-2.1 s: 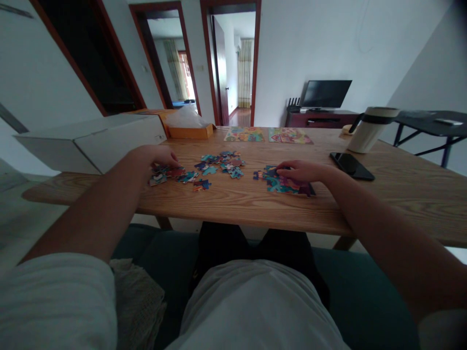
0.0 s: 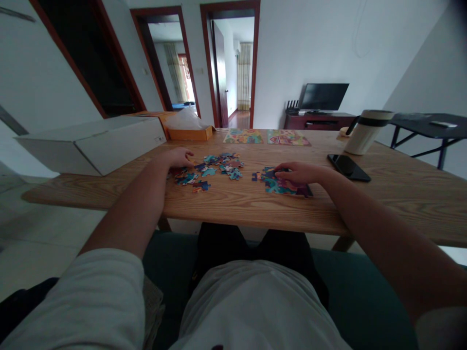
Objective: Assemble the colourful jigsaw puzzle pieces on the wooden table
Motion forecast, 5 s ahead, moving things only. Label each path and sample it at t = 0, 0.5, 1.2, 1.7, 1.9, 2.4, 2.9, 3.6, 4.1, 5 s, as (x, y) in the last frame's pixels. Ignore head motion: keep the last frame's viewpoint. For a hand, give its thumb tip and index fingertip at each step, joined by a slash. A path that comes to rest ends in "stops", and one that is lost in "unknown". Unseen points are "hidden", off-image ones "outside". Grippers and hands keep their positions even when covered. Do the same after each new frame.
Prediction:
orange and green puzzle piece: hidden (190, 157) (196, 148) (208, 154) (214, 156) (242, 166) (236, 158) (212, 152) (178, 155) (175, 159)
left hand: (196, 169)/(193, 156) (198, 167)/(196, 158) (197, 143)/(207, 143) unknown
right hand: (274, 176)/(273, 175) (273, 176)/(273, 175) (274, 176)/(273, 175) (273, 176)/(273, 175) (273, 176)/(273, 175) (274, 186)/(271, 173) (271, 180)/(271, 171) (263, 186)/(262, 170) (271, 186)/(268, 172) (272, 186)/(268, 173)

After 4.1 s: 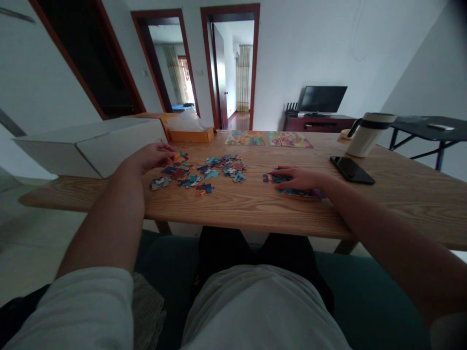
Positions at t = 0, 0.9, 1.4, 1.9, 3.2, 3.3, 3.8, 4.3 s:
orange and purple puzzle piece: hidden hidden hidden (203, 162) (214, 171) (215, 172) (237, 187) (236, 188)

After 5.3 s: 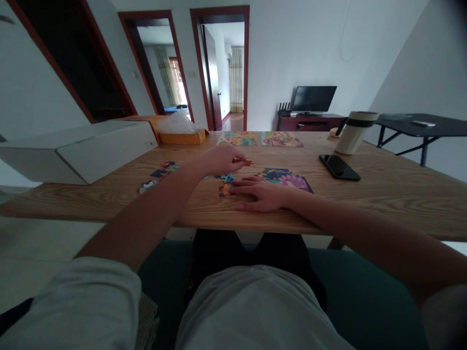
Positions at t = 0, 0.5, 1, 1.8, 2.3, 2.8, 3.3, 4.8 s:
orange and purple puzzle piece: (226, 191) (226, 191) (249, 201) stops
dark blue and orange puzzle piece: (246, 162) (236, 161) (247, 186) stops
left hand: (243, 165)/(238, 169) (236, 166)/(236, 166) (244, 191)/(250, 190) (243, 192)/(251, 190) (245, 195)/(251, 192) (247, 194)/(252, 191) (244, 199)/(254, 192) (250, 191)/(248, 183)
right hand: (239, 211)/(225, 195) (234, 213)/(223, 198) (260, 208)/(257, 202) (259, 206)/(249, 197) (256, 206)/(247, 195) (258, 206)/(251, 196) (257, 205)/(253, 196) (279, 165)/(274, 161)

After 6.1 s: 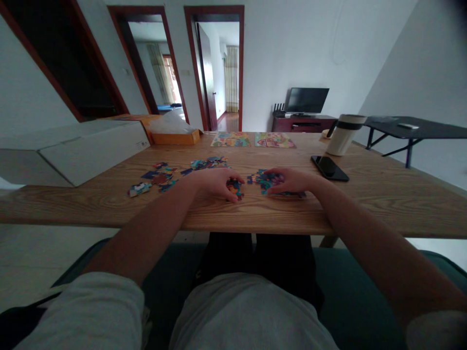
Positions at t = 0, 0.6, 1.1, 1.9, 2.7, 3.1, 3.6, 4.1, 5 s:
partly assembled teal and purple puzzle section: (276, 182) (279, 174) (279, 169) (278, 165) stops
orange and purple puzzle piece: (235, 193) (240, 195) (248, 199) stops
dark blue and orange puzzle piece: (234, 184) (240, 187) (248, 191) (251, 188) stops
dark blue puzzle piece: hidden hidden hidden hidden hidden hidden hidden (202, 166) (250, 177)
left hand: (237, 203)/(243, 185) (242, 205)/(249, 191) (249, 207)/(257, 202) (219, 159)/(219, 151) (221, 166)/(221, 164) (216, 162)/(216, 165) (182, 155)/(182, 154) (206, 173)/(203, 167) (245, 182)/(250, 182)
right hand: (268, 194)/(262, 175) (274, 185)/(270, 173) (276, 175)/(273, 170) (268, 173)/(263, 166) (260, 169)/(258, 168) (261, 171)/(259, 171) (263, 172)/(261, 172) (259, 175)/(258, 174) (258, 184)/(258, 181)

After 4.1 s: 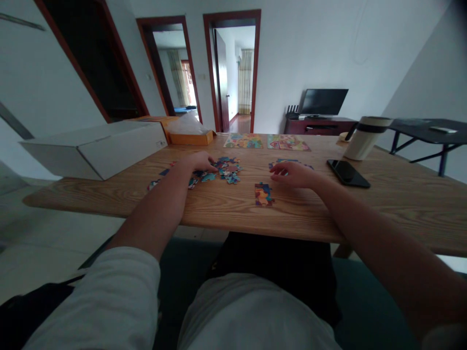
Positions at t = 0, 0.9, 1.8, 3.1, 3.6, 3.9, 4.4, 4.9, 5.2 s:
orange and purple puzzle piece: (263, 199) (263, 199) (263, 199) (265, 198) (264, 198) (264, 198) (265, 198) (273, 195) (272, 195)
dark blue and orange puzzle piece: (263, 189) (263, 189) (262, 189) (264, 190) (264, 189) (264, 190) (265, 189) (272, 186) (272, 187)
dark blue puzzle piece: (215, 165) (262, 179) (246, 180) (253, 178) (257, 178) (258, 179) (251, 176) (245, 177) (245, 177)
left hand: (218, 173)/(216, 167) (257, 183)/(261, 183) (241, 186)/(248, 181) (251, 181)/(255, 178) (251, 181)/(259, 183) (251, 181)/(261, 185) (253, 180)/(255, 179) (205, 151)/(204, 147) (211, 163)/(210, 159)
right hand: (271, 177)/(270, 175) (270, 186)/(270, 183) (265, 203)/(261, 187) (269, 208)/(262, 187) (269, 209)/(261, 187) (269, 209)/(261, 187) (269, 208)/(261, 188) (276, 204)/(268, 185) (276, 204)/(269, 185)

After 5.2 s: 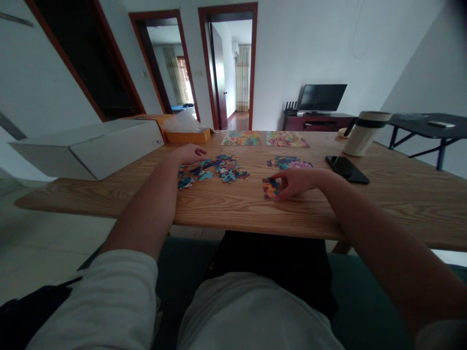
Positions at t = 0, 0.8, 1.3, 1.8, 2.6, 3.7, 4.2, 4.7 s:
dark multicoloured puzzle piece: hidden (177, 171) (238, 171) (244, 173) (254, 171) (246, 167) (233, 164) hidden
left hand: (208, 161)/(207, 157) (175, 182)/(173, 178) (236, 181)/(241, 170) (242, 180)/(247, 169) (254, 179)/(259, 169) (242, 172)/(245, 159) (230, 172)/(233, 160) (257, 193)/(265, 183)

